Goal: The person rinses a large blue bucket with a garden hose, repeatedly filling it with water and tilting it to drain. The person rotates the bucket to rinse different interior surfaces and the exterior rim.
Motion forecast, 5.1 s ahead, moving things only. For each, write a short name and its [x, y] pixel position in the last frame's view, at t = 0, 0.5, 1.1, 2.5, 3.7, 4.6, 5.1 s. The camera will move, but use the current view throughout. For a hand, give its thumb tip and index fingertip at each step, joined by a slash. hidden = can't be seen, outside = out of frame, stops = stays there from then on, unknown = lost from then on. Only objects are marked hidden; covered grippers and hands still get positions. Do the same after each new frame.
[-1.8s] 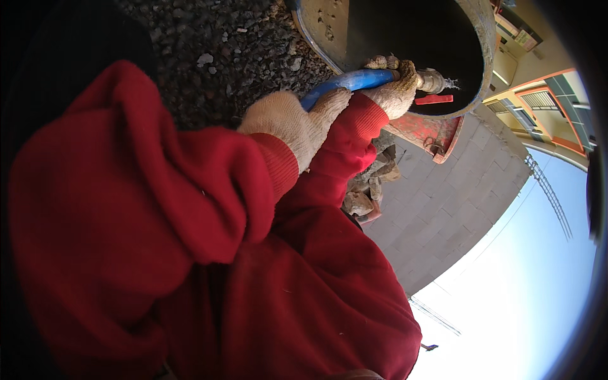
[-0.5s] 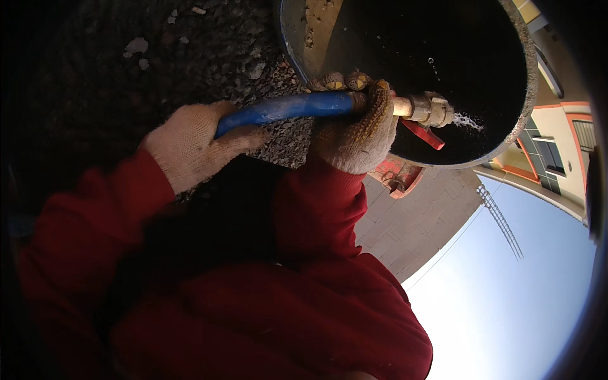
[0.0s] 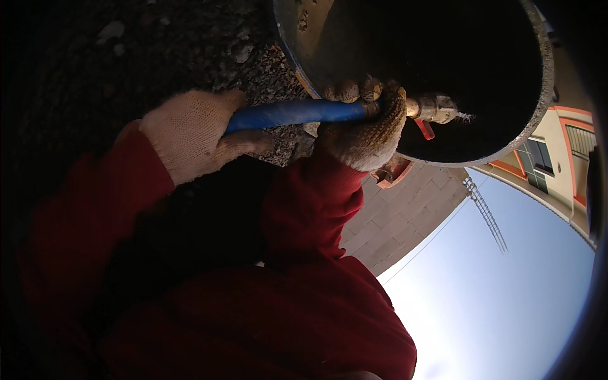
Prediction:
blue garden hose with valve nozzle: [318, 111] [299, 119] [321, 120] [328, 104] [307, 102] [254, 121] [210, 143]
left hand: [265, 147]/[225, 127] [260, 160]/[224, 141] [288, 162]/[243, 144] [326, 160]/[274, 141] [253, 125]/[231, 103] [231, 148]/[216, 119] [211, 160]/[212, 141]
right hand: [383, 91]/[377, 82] [376, 77]/[360, 68] [403, 86]/[387, 77] [379, 59]/[370, 58] [397, 88]/[392, 65] [354, 41]/[341, 36] [263, 18]/[250, 5]

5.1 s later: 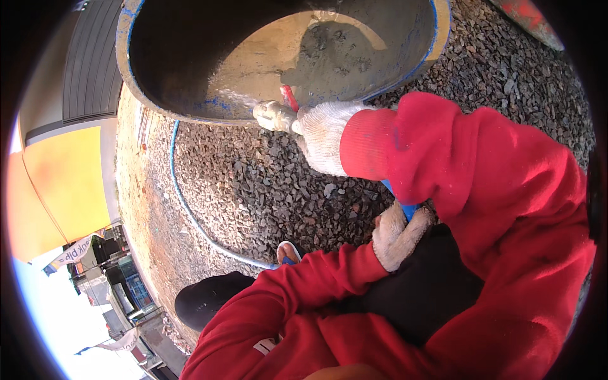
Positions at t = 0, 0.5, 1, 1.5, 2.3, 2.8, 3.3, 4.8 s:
blue garden hose with valve nozzle: [404, 204] [249, 136] [241, 98] [239, 105] [353, 157] [367, 148] [364, 165] [375, 144]
left hand: [419, 215]/[420, 198] [401, 211]/[390, 196] [371, 244]/[369, 224] [328, 273]/[322, 261] [326, 270]/[324, 256] [328, 268]/[325, 255] [328, 270]/[327, 256] [308, 277]/[301, 258]
right hand: [311, 147]/[314, 144] [286, 162]/[291, 149] [280, 138]/[280, 125] [284, 143]/[275, 120] [304, 80]/[311, 74] [317, 81]/[327, 84] [302, 82]/[311, 74] [320, 57]/[331, 63]

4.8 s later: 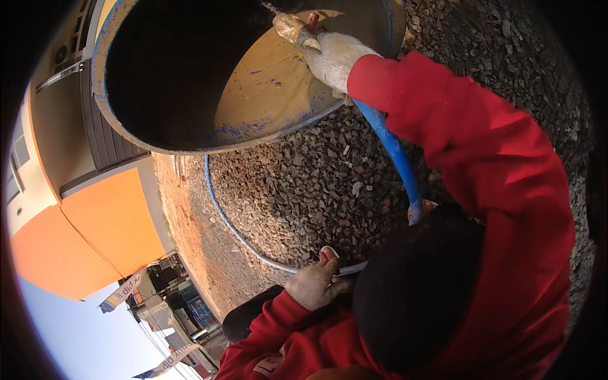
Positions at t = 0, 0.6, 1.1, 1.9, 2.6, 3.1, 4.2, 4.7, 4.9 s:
blue garden hose with valve nozzle: [385, 133] [427, 105] [439, 162] [532, 162] [510, 194] stops
large cement-stained blue bucket: [242, 66] [242, 66] [242, 66] [242, 66] [241, 53] [280, 82] [270, 27] [277, 65] [314, 95]
left hand: [345, 281]/[337, 262] [267, 315]/[255, 288] [263, 306]/[254, 290] [228, 277]/[202, 256] [142, 54]/[129, 28] [252, 192]/[228, 145] [234, 216]/[212, 211] [213, 195]/[212, 199] [243, 246]/[245, 250]
right hand: [302, 62]/[317, 63] outside/[353, 6] [347, 134]/[367, 136] [471, 103]/[481, 112] [149, 8]/[114, 19] [292, 122]/[263, 69] [320, 188]/[260, 165] [269, 197]/[195, 169] [284, 255]/[245, 240]

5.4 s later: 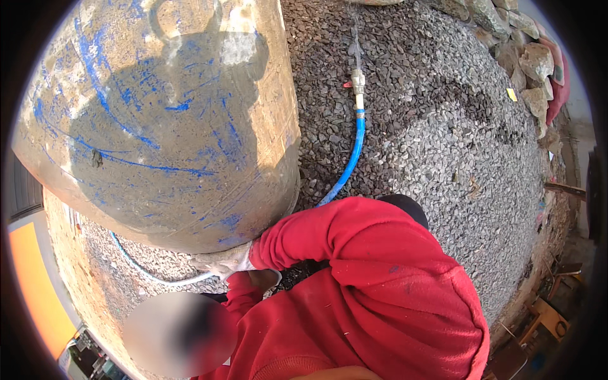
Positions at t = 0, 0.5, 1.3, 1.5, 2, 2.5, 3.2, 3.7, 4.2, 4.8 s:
blue garden hose with valve nozzle: [359, 138] [359, 138] [354, 157] [358, 172] [369, 248] [275, 261] [299, 239] [312, 247] [316, 243] [303, 240]
large cement-stained blue bucket: [166, 119] [184, 68] [233, 48] [220, 50] [213, 80] stops
left hand: [206, 263]/[194, 253] [167, 222]/[158, 216] [170, 20]/[173, 0] [144, 35]/[145, 16] [105, 149]/[114, 135] [89, 138]/[107, 114] [91, 140]/[109, 99] [89, 139]/[110, 114] [87, 156]/[109, 136] [112, 222]/[122, 178]
right hand: [207, 255]/[196, 249] [183, 226]/[160, 215] [352, 106]/[373, 87] [360, 104]/[372, 85] [326, 182]/[308, 151] [204, 157]/[206, 145] [237, 158]/[216, 134] [252, 163]/[225, 143] [268, 109]/[276, 85] [247, 129]/[253, 93]

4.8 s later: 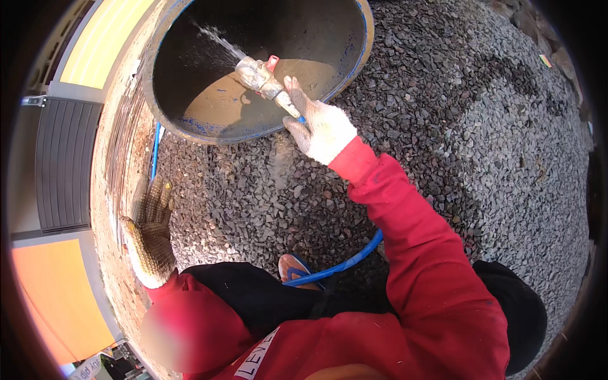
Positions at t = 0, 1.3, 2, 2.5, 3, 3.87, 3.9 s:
blue garden hose with valve nozzle: [369, 247] [394, 121] [390, 117] [389, 115] [399, 116] [373, 158] [371, 158]
left hand: [126, 216]/[149, 176] [286, 294]/[276, 268] [285, 297]/[275, 268] [283, 293]/[274, 263] [283, 291]/[273, 263] [282, 286]/[280, 257] [282, 283]/[280, 255]
right hand: [292, 121]/[292, 79] [335, 49]/[339, 48] [324, 60]/[327, 46] [317, 58]/[318, 32] [338, 70]/[338, 55] [328, 99]/[329, 68] [329, 100]/[332, 70]

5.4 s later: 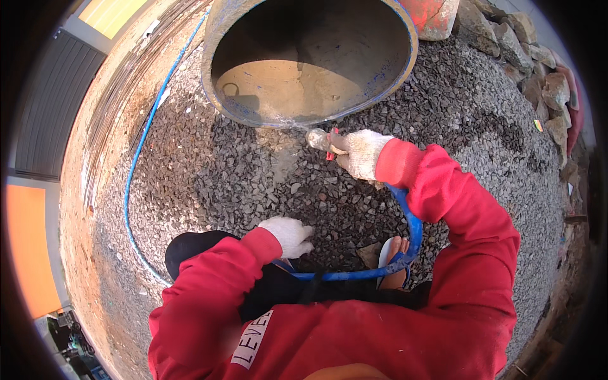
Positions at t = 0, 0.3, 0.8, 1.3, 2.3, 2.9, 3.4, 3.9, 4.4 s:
blue garden hose with valve nozzle: [410, 217] [450, 198] [429, 214] [442, 202] [448, 171] [447, 156] [441, 156] [438, 160] [443, 185]
left hand: [308, 247]/[306, 234] [321, 251]/[318, 238] [330, 241]/[326, 233] [324, 237]/[321, 231] [326, 239]/[320, 232] [324, 240]/[318, 234] stops
right hand: [339, 154]/[328, 140] [397, 144]/[392, 129] [364, 167]/[348, 147] [385, 156]/[380, 139] [420, 93]/[415, 65] [413, 81]/[405, 55] [398, 91]/[391, 71] [396, 91]/[384, 64] [396, 131]/[379, 112]

